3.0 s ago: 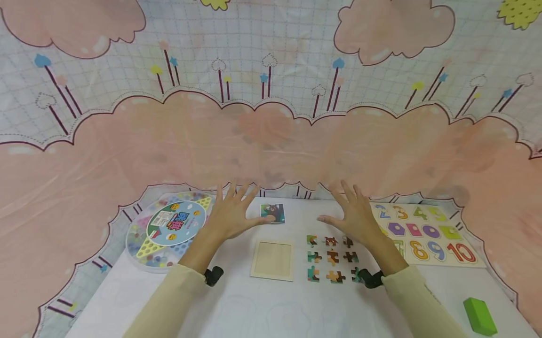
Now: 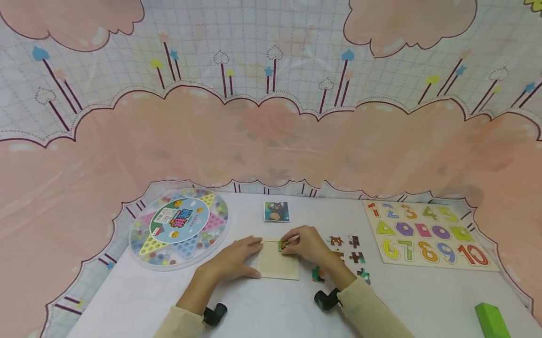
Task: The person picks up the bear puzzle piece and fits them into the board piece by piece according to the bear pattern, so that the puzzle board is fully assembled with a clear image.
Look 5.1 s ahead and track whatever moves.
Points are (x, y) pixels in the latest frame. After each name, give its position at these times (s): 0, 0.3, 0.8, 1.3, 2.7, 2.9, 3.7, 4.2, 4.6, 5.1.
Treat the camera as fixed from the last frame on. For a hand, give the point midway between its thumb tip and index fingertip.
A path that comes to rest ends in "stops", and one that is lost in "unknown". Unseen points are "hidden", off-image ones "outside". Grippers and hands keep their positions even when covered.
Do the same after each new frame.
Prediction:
light green corner puzzle piece: (282, 246) (278, 246) (267, 245) (267, 246) (269, 241) stops
bear face puzzle piece: (336, 241) (336, 241) (336, 241) (336, 241) (336, 241) (336, 241) (336, 240) (335, 237) (324, 232) (299, 234)
right hand: (275, 247) (271, 247) (262, 248) (262, 248) (312, 226) (323, 228) (328, 242) (327, 240) (315, 236) (291, 236)

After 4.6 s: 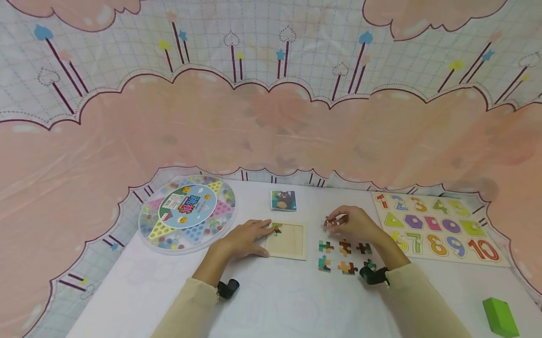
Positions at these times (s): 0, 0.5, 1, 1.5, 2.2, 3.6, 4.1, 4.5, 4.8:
bear face puzzle piece: (331, 223) (306, 223) (290, 227) stops
right hand: (322, 226) (298, 225) (283, 229) (279, 230) (280, 230) (289, 222) (336, 214) (351, 221) (352, 228)

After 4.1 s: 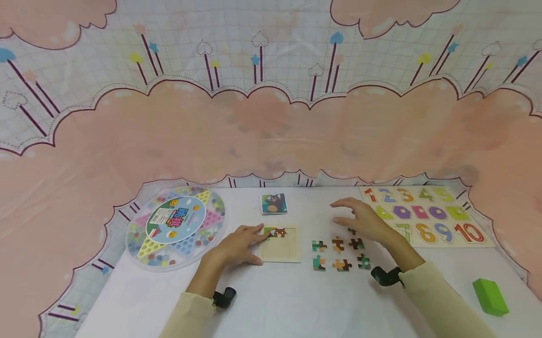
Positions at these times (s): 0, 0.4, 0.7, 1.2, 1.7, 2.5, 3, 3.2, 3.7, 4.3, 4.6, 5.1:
dark purple corner puzzle piece: (352, 229) (352, 229) (352, 226) (353, 226) (352, 226) (322, 223) (296, 224) (292, 226) (290, 230) stops
right hand: (326, 212) (341, 218) (343, 225) (343, 228) (342, 229) (314, 224) (288, 227) (283, 229) (281, 234) stops

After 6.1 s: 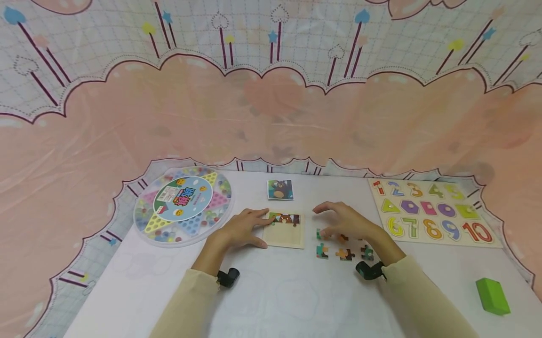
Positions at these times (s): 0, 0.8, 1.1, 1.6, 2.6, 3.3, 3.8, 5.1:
teal green edge puzzle piece: (321, 234) (321, 233) (321, 233) (318, 227) (280, 229) (272, 226) stops
right hand: (310, 222) (315, 235) (316, 236) (312, 229) (275, 230) (267, 229) stops

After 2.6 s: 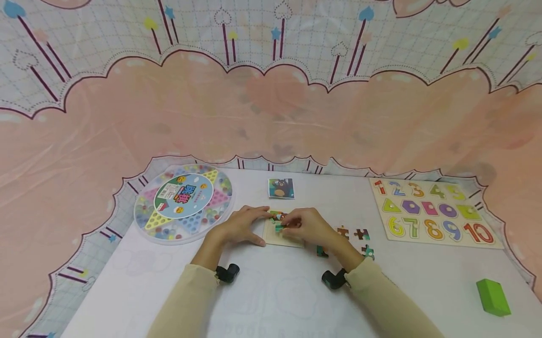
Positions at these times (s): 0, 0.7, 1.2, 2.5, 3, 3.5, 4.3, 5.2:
right hand: (276, 229) (268, 227) (268, 228) (269, 227) (270, 225) (316, 215) (334, 236) (332, 230)

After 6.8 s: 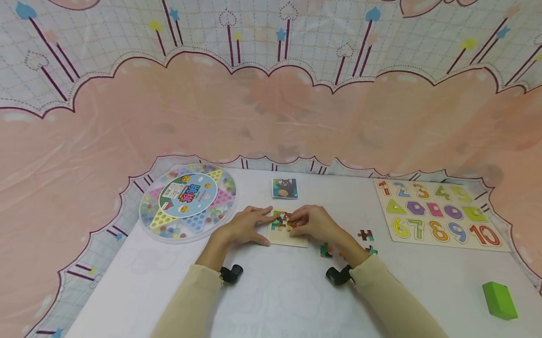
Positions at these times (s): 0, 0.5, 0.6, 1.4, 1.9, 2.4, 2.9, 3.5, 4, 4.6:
right hand: (283, 226) (278, 227) (279, 228) (279, 228) (280, 228) (294, 218) (341, 215) (357, 234) stops

